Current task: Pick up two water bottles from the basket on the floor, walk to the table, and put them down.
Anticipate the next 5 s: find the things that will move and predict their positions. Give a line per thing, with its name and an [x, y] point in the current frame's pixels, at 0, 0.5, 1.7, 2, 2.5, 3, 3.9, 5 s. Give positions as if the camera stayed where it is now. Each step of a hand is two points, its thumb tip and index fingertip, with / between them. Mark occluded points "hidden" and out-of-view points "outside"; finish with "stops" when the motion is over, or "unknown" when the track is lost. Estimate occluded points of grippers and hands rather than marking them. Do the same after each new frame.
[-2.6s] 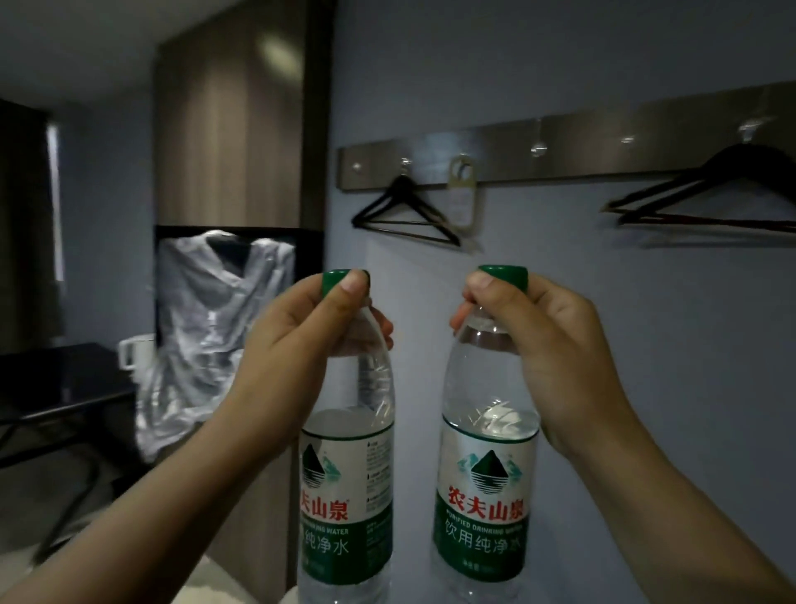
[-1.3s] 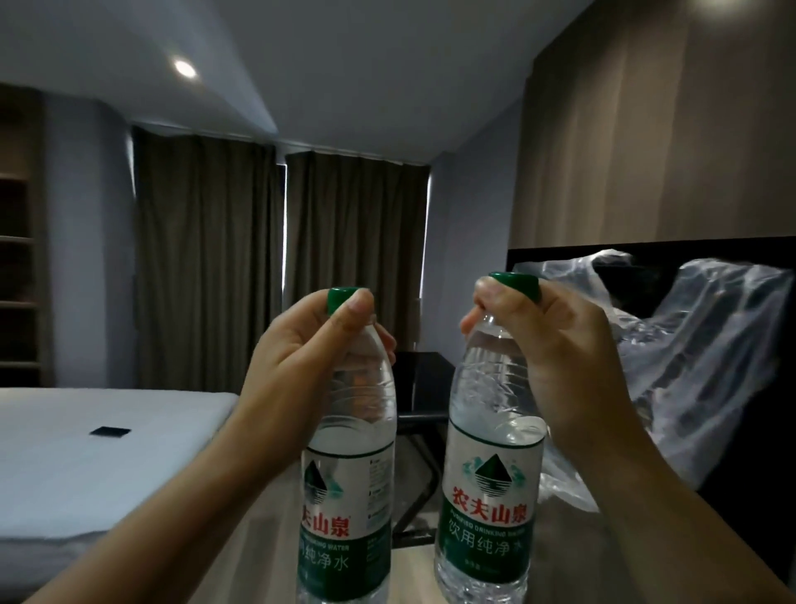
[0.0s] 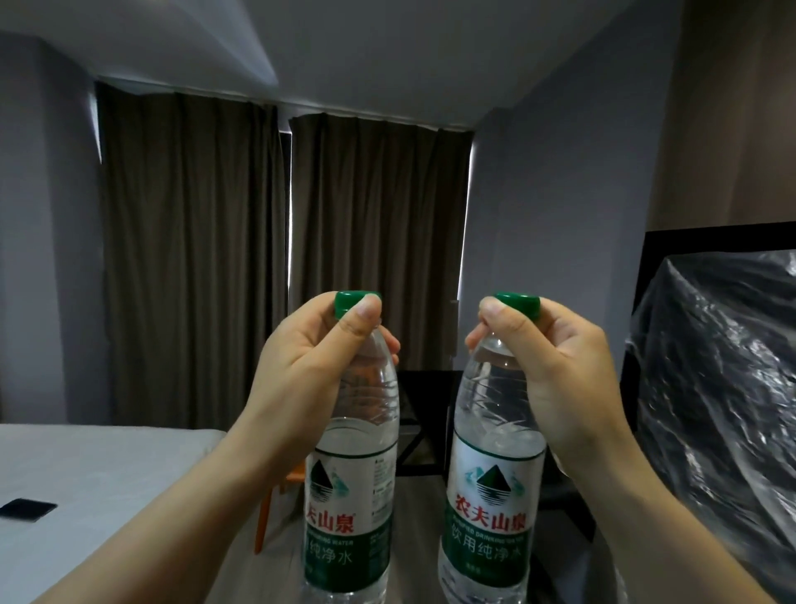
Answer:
green-capped water bottle: [352, 458] [378, 359] [373, 315] [379, 317] [383, 319] [401, 327] [425, 350] [431, 354]
green-capped water bottle: [495, 458] [443, 371] [405, 327] [408, 329] [407, 334] [423, 340] [442, 355] [443, 358]
left hand: [370, 304]/[387, 334] [385, 289]/[394, 307] [378, 289]/[382, 296] [385, 295]/[388, 301] [392, 306]/[395, 310] [409, 319]/[411, 322] [430, 346]/[429, 347] [434, 351]/[434, 351]
right hand: [487, 301]/[475, 332] [436, 293]/[432, 310] [404, 293]/[403, 299] [407, 299]/[406, 305] [409, 311]/[410, 316] [424, 324]/[425, 325] [442, 345]/[444, 342] [442, 348]/[444, 347]

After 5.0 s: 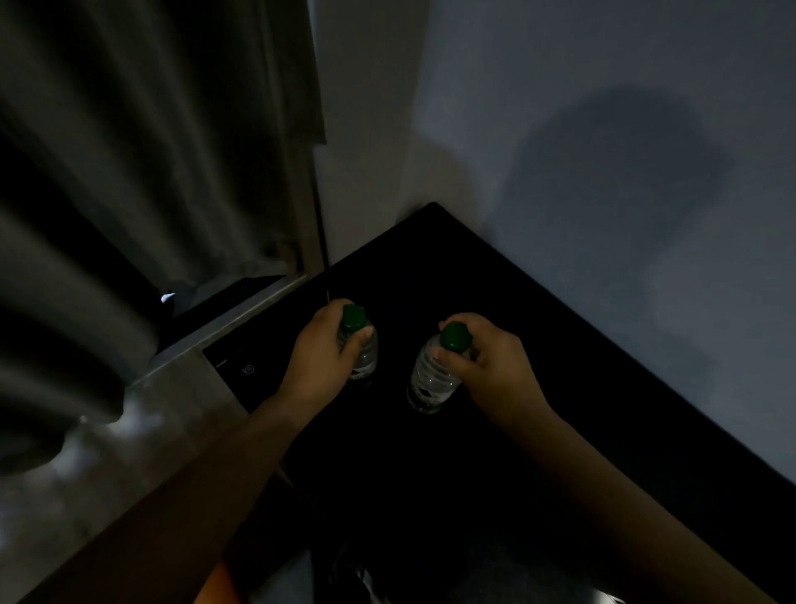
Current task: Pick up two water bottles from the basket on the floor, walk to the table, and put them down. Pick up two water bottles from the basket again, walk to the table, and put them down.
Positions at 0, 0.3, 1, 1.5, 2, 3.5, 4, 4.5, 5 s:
green-capped water bottle: [437, 371] [417, 349] [416, 353] [420, 354] [420, 354] hidden hidden hidden hidden
left hand: [364, 325]/[358, 308] [365, 324]/[359, 313] [367, 325]/[358, 314] [380, 331]/[370, 308] [503, 475]/[499, 446] unknown
right hand: [433, 348]/[439, 334] [414, 324]/[420, 310] [414, 332]/[423, 306] [475, 422]/[486, 402] [542, 520]/[552, 498] unknown

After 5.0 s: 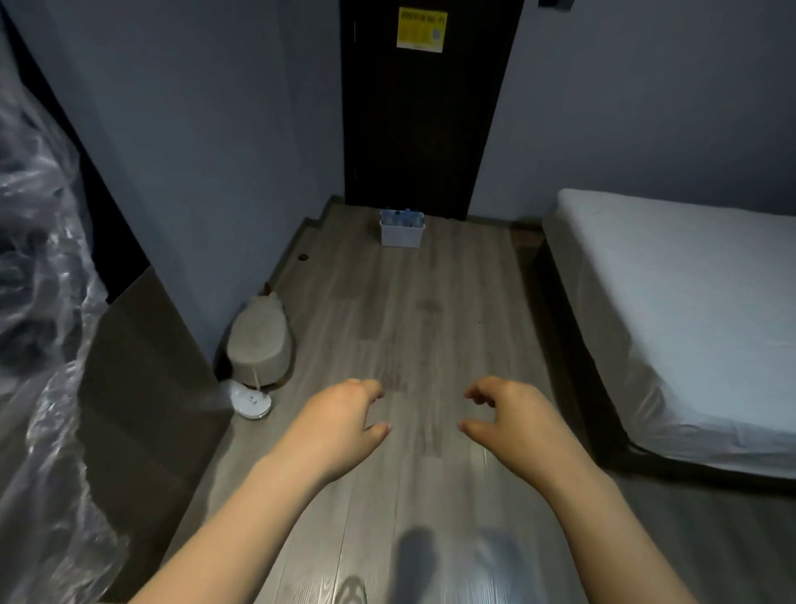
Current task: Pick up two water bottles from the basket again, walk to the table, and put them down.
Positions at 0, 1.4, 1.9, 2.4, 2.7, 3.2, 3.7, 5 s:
left hand: [392, 416]/[385, 385] [422, 160]/[417, 156] [418, 138]/[414, 136] [431, 117]/[426, 115] [431, 115]/[428, 115] [418, 109]/[416, 111] [415, 119]/[411, 122] [400, 206]/[396, 204]
right hand: [460, 417]/[464, 384] [449, 167]/[450, 161] [441, 145]/[442, 141] [453, 121]/[452, 119] [453, 118]/[452, 116] [439, 110]/[439, 110] [435, 120]/[433, 120] [417, 203]/[416, 201]

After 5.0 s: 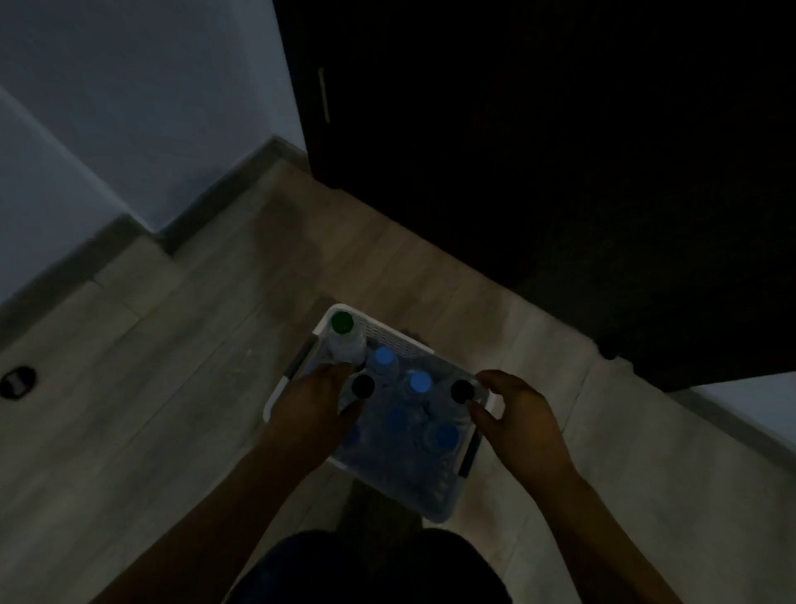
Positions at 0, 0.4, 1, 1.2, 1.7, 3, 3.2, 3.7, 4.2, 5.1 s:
green-capped water bottle: [366, 403] [365, 401] [366, 401] [367, 400] [364, 373] hidden hidden hidden hidden hidden
green-capped water bottle: [451, 403] [449, 399] [452, 399] [458, 395] [492, 377] hidden hidden hidden hidden hidden
left hand: [361, 404]/[355, 370] [375, 391]/[370, 368] [372, 389]/[365, 378] [373, 385]/[366, 378] [371, 361]/[356, 348] unknown
right hand: [468, 403]/[472, 374] [455, 403]/[461, 373] [453, 401]/[453, 387] [460, 394]/[460, 380] [510, 374]/[521, 335] unknown

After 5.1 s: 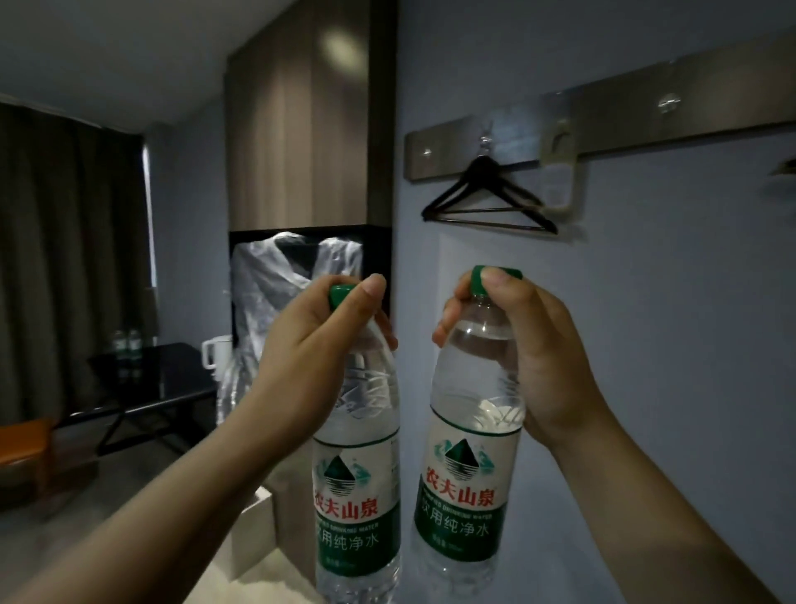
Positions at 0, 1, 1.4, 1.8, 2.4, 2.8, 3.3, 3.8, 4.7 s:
green-capped water bottle: [357, 448] [192, 354] [71, 335] [31, 330] [64, 315] [44, 312] [19, 310] [38, 308] [33, 315]
green-capped water bottle: [473, 433] [251, 339] [137, 325] [91, 323] [106, 308] [82, 305] [53, 303] [68, 303] [61, 311]
left hand: [378, 282]/[390, 309] [191, 275]/[193, 287] [76, 264]/[82, 275] [37, 272]/[44, 281] [65, 270]/[67, 278] [45, 274]/[48, 281] [23, 276]/[26, 285] [43, 284]/[44, 289] [43, 299]/[44, 303]
right hand: [480, 274]/[456, 300] [243, 267]/[229, 281] [136, 262]/[121, 272] [90, 271]/[77, 280] [102, 269]/[93, 275] [77, 272]/[71, 276] [53, 277]/[48, 282] [67, 283]/[63, 289] [64, 297]/[64, 302]

